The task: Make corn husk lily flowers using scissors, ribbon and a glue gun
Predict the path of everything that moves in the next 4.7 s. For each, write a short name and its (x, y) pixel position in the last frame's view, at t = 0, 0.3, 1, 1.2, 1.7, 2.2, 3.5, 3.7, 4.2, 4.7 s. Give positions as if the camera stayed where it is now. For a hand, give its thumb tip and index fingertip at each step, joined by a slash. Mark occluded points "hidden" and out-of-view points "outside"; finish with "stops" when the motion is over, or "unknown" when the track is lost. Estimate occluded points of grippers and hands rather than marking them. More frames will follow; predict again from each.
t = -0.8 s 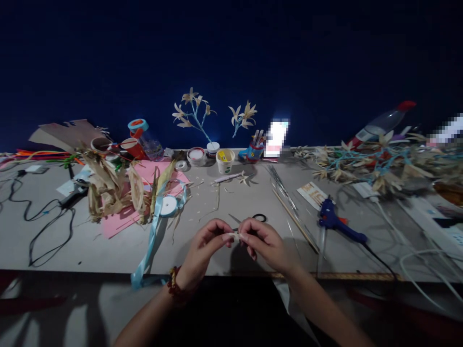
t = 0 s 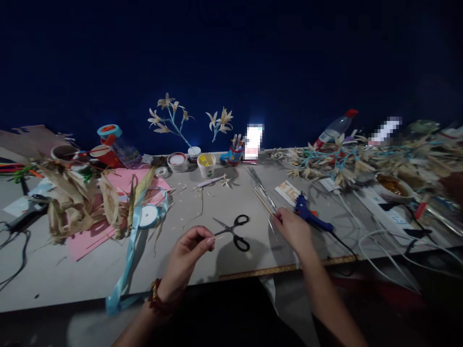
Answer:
long wooden skewer: (275, 216) (274, 211) (221, 241) (221, 244) (227, 261) (225, 246) (238, 256) (253, 231) (234, 237) (232, 227)
small corn husk petal: (213, 239) (214, 235) (217, 237) (218, 237) (218, 250) (221, 240) (210, 245) (207, 245) (216, 246) (216, 231)
left hand: (211, 238)/(211, 239) (213, 234)/(211, 235) (213, 237)/(212, 240) (214, 240)/(212, 242) (214, 248)/(214, 251) (212, 240)/(213, 244) (206, 245)/(205, 247) (208, 245)/(205, 247) (215, 249)/(215, 244) (215, 239)/(213, 242)
right hand: (277, 216)/(278, 220) (267, 213)/(268, 212) (217, 238)/(223, 255) (216, 237)/(223, 258) (220, 249)/(231, 274) (217, 244)/(219, 256) (234, 240)/(244, 271) (244, 231)/(241, 242) (218, 248)/(223, 247) (217, 233)/(222, 233)

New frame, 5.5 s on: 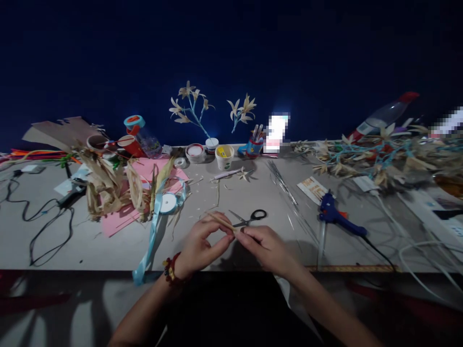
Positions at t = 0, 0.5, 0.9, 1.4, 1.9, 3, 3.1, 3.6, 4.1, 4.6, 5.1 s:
long wooden skewer: (247, 238) (271, 259) (250, 244) (286, 255) (284, 228) stops
left hand: (231, 235)/(232, 236) (230, 242)/(234, 243) (232, 240)/(235, 241) (230, 240)/(229, 243) (235, 237)/(234, 241) (229, 231)/(230, 236) (225, 230)/(226, 234) (233, 228)/(235, 234) (234, 227)/(235, 231) (236, 226)/(238, 228) (236, 227)/(239, 232)
right hand: (236, 233)/(248, 252) (252, 235)/(276, 272) (234, 238)/(245, 260) (266, 232)/(276, 266) (271, 221)/(268, 216) (239, 232)/(237, 236) (242, 231)/(240, 236) (241, 230)/(239, 233) (243, 227)/(241, 230) stops

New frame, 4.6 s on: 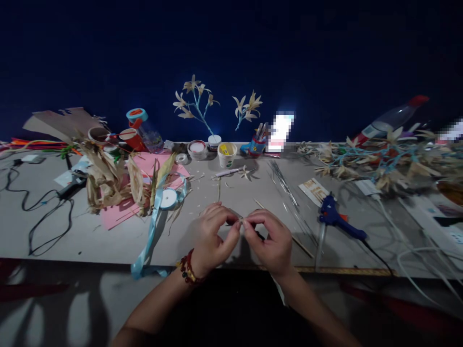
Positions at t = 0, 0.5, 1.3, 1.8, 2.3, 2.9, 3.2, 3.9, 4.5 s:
small corn husk petal: (242, 222) (242, 223) (249, 224) (250, 225) (244, 224) (237, 223) (243, 188) (229, 184) (227, 183)
left hand: (237, 224)/(239, 226) (237, 225)/(240, 230) (235, 227)/(238, 233) (235, 228)/(238, 234) (234, 227)/(237, 233) (231, 227)/(235, 230) (217, 224)/(220, 226) (209, 226)/(213, 228) (217, 242)/(222, 242)
right hand: (248, 222)/(246, 225) (245, 223)/(243, 226) (259, 220)/(257, 222) (260, 221)/(259, 224) (257, 223)/(256, 226) (246, 224)/(242, 227) (244, 190)/(242, 191) (233, 196)/(228, 190) (217, 212)/(214, 203)

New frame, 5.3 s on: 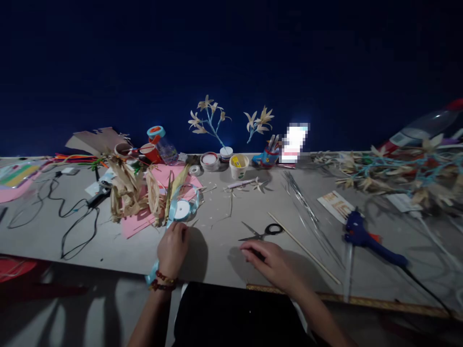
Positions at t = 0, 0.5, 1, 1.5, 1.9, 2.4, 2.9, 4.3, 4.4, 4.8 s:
thin corn husk scrap: (213, 239) (236, 245) (245, 256) (158, 249) hidden hidden hidden hidden hidden hidden
large dried corn husk: (153, 196) (153, 196) (153, 196) (153, 196) (153, 196) (152, 198) (136, 199) (226, 221) (227, 221) (236, 226)
left hand: (186, 229)/(188, 230) (237, 247)/(234, 251) (245, 257)/(241, 260) (160, 246)/(158, 245) (131, 244)/(130, 246) (157, 210)/(155, 212) (143, 218)/(145, 217) (231, 235)/(233, 240) (233, 236)/(234, 237) (237, 238)/(239, 235)
right hand: (245, 251)/(240, 251) (238, 244)/(238, 243) (249, 247)/(248, 254) (239, 256)/(235, 254) (238, 254)/(237, 260) (239, 258)/(238, 264) (232, 252)/(231, 258) (240, 237)/(242, 247) (241, 237)/(243, 246) (244, 240)/(241, 240)

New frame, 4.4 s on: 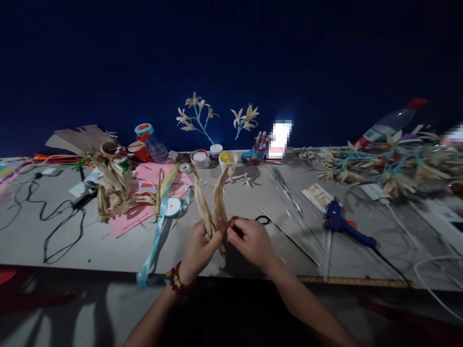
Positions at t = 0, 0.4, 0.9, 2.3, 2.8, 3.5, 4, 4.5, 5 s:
long wooden skewer: (289, 236) (289, 236) (289, 236) (289, 236) (289, 236) (289, 228) (271, 251) (262, 251) (258, 250)
large dried corn husk: (214, 212) (224, 217) (195, 207) (157, 194) stops
narrow corn husk strip: hidden hidden (228, 232) (242, 224) (245, 215) (267, 214) (265, 223) (267, 226) (256, 228)
left hand: (221, 227)/(223, 228) (225, 230)/(228, 227) (202, 218)/(202, 220) (240, 223)/(245, 221) (252, 236)/(248, 241) (248, 232)/(245, 237) (247, 236)/(245, 240) stops
right hand: (229, 228)/(231, 236) (232, 231)/(230, 231) (230, 231)/(229, 237) (247, 225)/(244, 223) (255, 235)/(244, 227) (283, 229)/(281, 229) (256, 230)/(257, 241) (250, 234)/(250, 244) (248, 236)/(249, 249)

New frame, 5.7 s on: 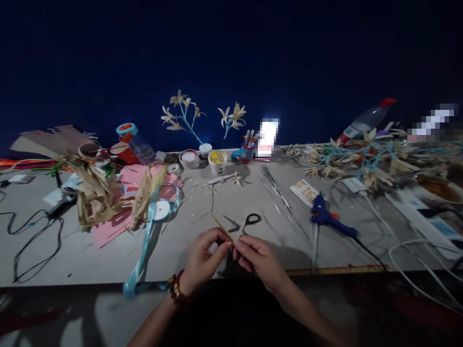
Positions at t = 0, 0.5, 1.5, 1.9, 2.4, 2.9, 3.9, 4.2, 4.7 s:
long wooden skewer: (246, 254) (257, 261) (258, 265) (268, 265) (256, 256) (249, 259) (258, 265) (270, 266) (297, 253)
narrow corn husk strip: (239, 234) (241, 249) (242, 249) (242, 247) (243, 231) (243, 227) (238, 252) (241, 249) (233, 225)
left hand: (231, 243)/(230, 249) (229, 247)/(228, 254) (226, 248)/(225, 253) (223, 246)/(222, 251) (227, 243)/(226, 246) (232, 247)/(230, 250) (227, 252)/(225, 254) (225, 252)/(223, 254) (222, 246)/(222, 246)
right hand: (234, 239)/(235, 255) (249, 246)/(253, 270) (245, 244)/(246, 270) (257, 240)/(261, 268) (242, 246)/(239, 248) (235, 245)/(236, 260) (245, 248)/(250, 275) (259, 241)/(265, 268) (285, 237)/(279, 234)

